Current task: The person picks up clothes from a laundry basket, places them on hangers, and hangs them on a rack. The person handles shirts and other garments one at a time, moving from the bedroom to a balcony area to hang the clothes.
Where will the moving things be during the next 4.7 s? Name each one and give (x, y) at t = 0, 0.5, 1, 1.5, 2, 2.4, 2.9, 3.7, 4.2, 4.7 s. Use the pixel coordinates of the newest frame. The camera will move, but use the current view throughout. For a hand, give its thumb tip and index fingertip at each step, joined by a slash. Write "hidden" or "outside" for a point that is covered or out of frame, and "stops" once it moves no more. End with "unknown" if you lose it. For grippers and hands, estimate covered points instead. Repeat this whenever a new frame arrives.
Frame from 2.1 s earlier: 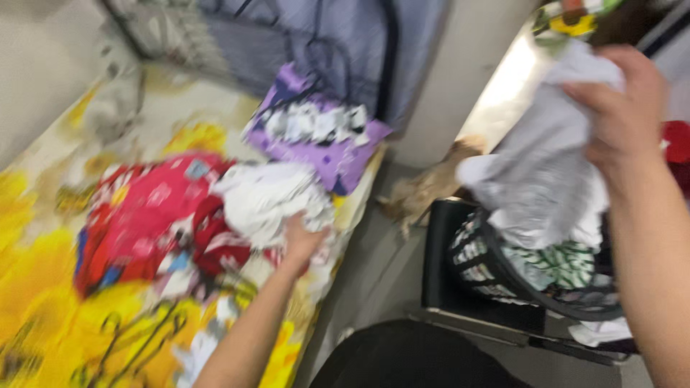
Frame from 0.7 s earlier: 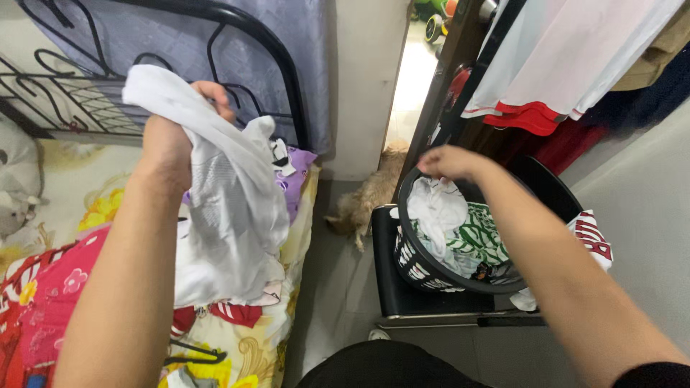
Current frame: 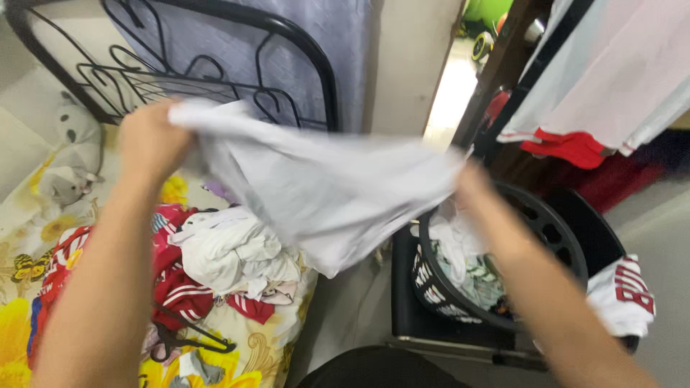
white T-shirt with silver print: (318, 194) (363, 204) (375, 258) (309, 245) (301, 242) (292, 200) (327, 220) (357, 257) (338, 142) (338, 242)
left hand: (210, 119)/(207, 120) (235, 221)/(240, 209) (359, 192)/(351, 177) (286, 207)/(280, 183) (273, 196)/(275, 181) (254, 169)/(257, 146) (279, 172)/(285, 163) (283, 203)/(293, 197) (284, 155)/(289, 152) (310, 170)/(322, 154)
right hand: (446, 155)/(435, 156) (467, 142)/(466, 138) (357, 209)/(357, 182) (352, 223)/(350, 217) (317, 196)/(316, 189) (336, 183)/(330, 177) (419, 156)/(414, 154) (413, 192)/(402, 193) (428, 156)/(405, 149) (396, 159)/(373, 151)

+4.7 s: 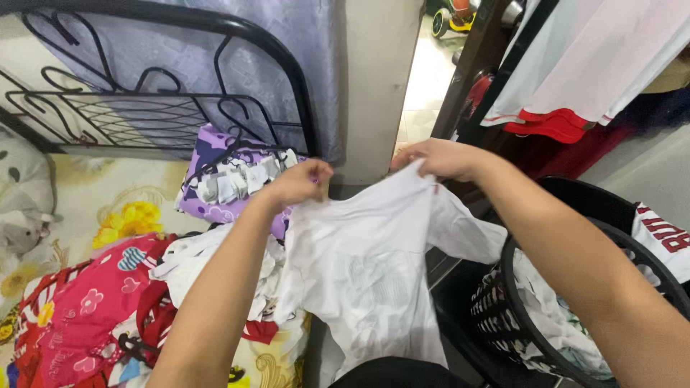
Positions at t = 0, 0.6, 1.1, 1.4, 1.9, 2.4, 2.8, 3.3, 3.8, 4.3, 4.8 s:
white T-shirt with silver print: (372, 275) (364, 194) (333, 205) (332, 224) (398, 245) (374, 251) (346, 331) outside outside (232, 365) outside
left hand: (326, 196)/(336, 176) (355, 135)/(355, 147) (244, 115)/(259, 130) (260, 150)/(265, 155) (335, 262)/(333, 245) (310, 314)/(300, 318) (256, 313)/(249, 336) outside outside outside outside
right hand: (426, 177)/(397, 169) (385, 201)/(383, 156) (459, 154)/(467, 154) (477, 160)/(484, 144) (424, 185)/(402, 177) (438, 298)/(423, 294) (368, 269)/(361, 264) outside outside/(206, 382) outside outside

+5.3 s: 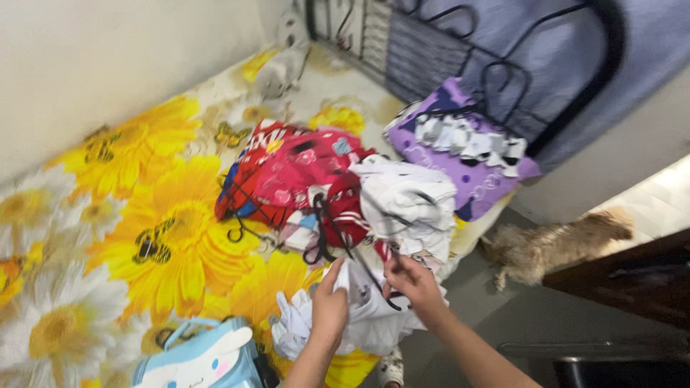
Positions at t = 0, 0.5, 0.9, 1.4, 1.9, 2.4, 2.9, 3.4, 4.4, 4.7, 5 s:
white T-shirt with silver print: (372, 313) (413, 278) (495, 212) (543, 246) (568, 268) (582, 278) (609, 302) (609, 278) (516, 225) (540, 221) (565, 264)
thin black hanger: (367, 267) outside outside outside outside outside outside outside outside outside outside
left hand: (342, 295)/(341, 262) (480, 252)/(492, 221) (590, 115)/(630, 89) (556, 146)/(576, 145) (658, 203)/outside outside outside outside outside outside outside
right hand: (389, 271)/(389, 266) outside/(659, 228) outside outside outside outside outside outside outside outside outside

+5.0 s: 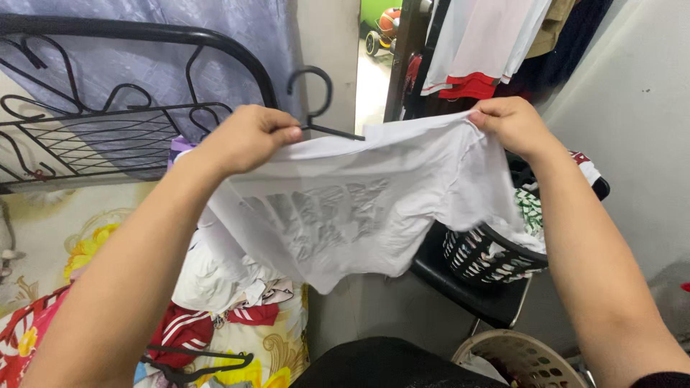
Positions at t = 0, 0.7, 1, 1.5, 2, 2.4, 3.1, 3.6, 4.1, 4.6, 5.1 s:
white T-shirt with silver print: (350, 205) (374, 227) (428, 212) (423, 253) (523, 248) (518, 257) (467, 265) stops
thin black hanger: (310, 125) (396, 115) (457, 87) (509, 197) (621, 151) hidden hidden hidden hidden hidden hidden
thick black hanger: (196, 361) (196, 361) (196, 361) (196, 361) (196, 361) (196, 361) (196, 361) (125, 334) (115, 288) (224, 190) (258, 128)
white shirt with black collar: (210, 280) (210, 280) (210, 280) (210, 280) (210, 280) (210, 280) (210, 280) (210, 280) (210, 280) (225, 256) (233, 228)
left hand: (297, 131)/(298, 130) (306, 169)/(293, 155) (303, 236)/(297, 228) (284, 250)/(274, 268) (333, 214)/(334, 216) (277, 262)/(282, 264) outside outside (215, 349)/(214, 338) (240, 262)/(238, 258) (186, 197)/(197, 199)
right hand: (469, 116)/(467, 118) (419, 124)/(411, 114) (485, 94)/(479, 82) (528, 206)/(524, 195) (628, 171)/(626, 173) (504, 197)/(520, 195) (286, 316)/(283, 315) (234, 348)/(231, 347) (236, 332)/(238, 324) (308, 260)/(303, 253) (337, 221)/(337, 213)

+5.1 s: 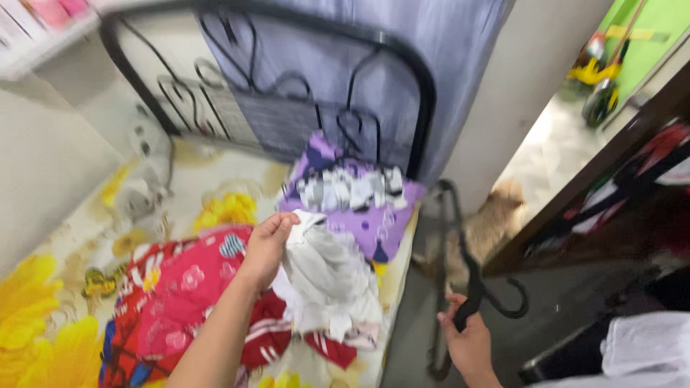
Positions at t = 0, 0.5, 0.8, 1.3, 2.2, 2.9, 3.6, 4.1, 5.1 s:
thick black hanger: (458, 275) (506, 226) (676, 237) outside outside outside outside outside hidden
white shirt with black collar: (323, 275) (392, 336) (422, 355) (481, 327) outside (427, 384) outside outside outside
left hand: (290, 222)/(299, 227) (353, 275)/(359, 242) (309, 277)/(300, 263) (333, 197)/(314, 184) (402, 244)/(410, 268) (565, 214)/(564, 226) (439, 221)/(445, 217) (554, 266)/(554, 233) (446, 265)/(435, 257)
right hand: (445, 313)/(448, 301) (471, 257)/(462, 251) (599, 264)/(584, 266) outside outside outside/(677, 362) (662, 353)/(661, 341) outside outside

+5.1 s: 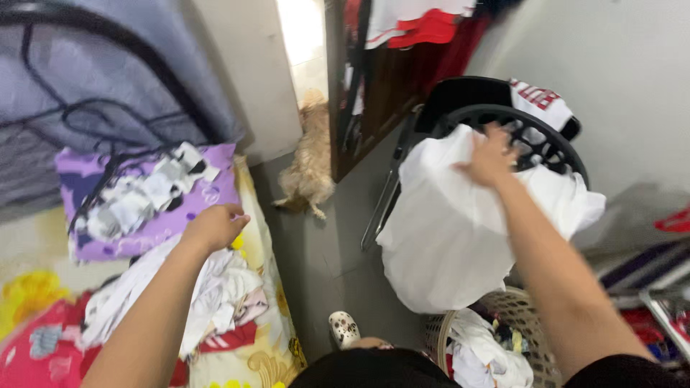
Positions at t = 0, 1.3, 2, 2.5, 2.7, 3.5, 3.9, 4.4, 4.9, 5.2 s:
white shirt with black collar: (447, 221) (360, 227) hidden hidden hidden hidden hidden hidden hidden hidden
small white garment: (205, 286) (205, 286) (187, 271) (154, 306) (108, 303) (148, 386) outside outside outside outside
left hand: (246, 219)/(239, 215) (142, 377)/(145, 373) (113, 318)/(92, 309) outside outside outside outside outside outside outside
right hand: (453, 168)/(471, 130) (210, 295)/(209, 292) (87, 271)/(79, 268) (149, 257)/(146, 247) (98, 258)/(102, 251) outside outside outside outside outside

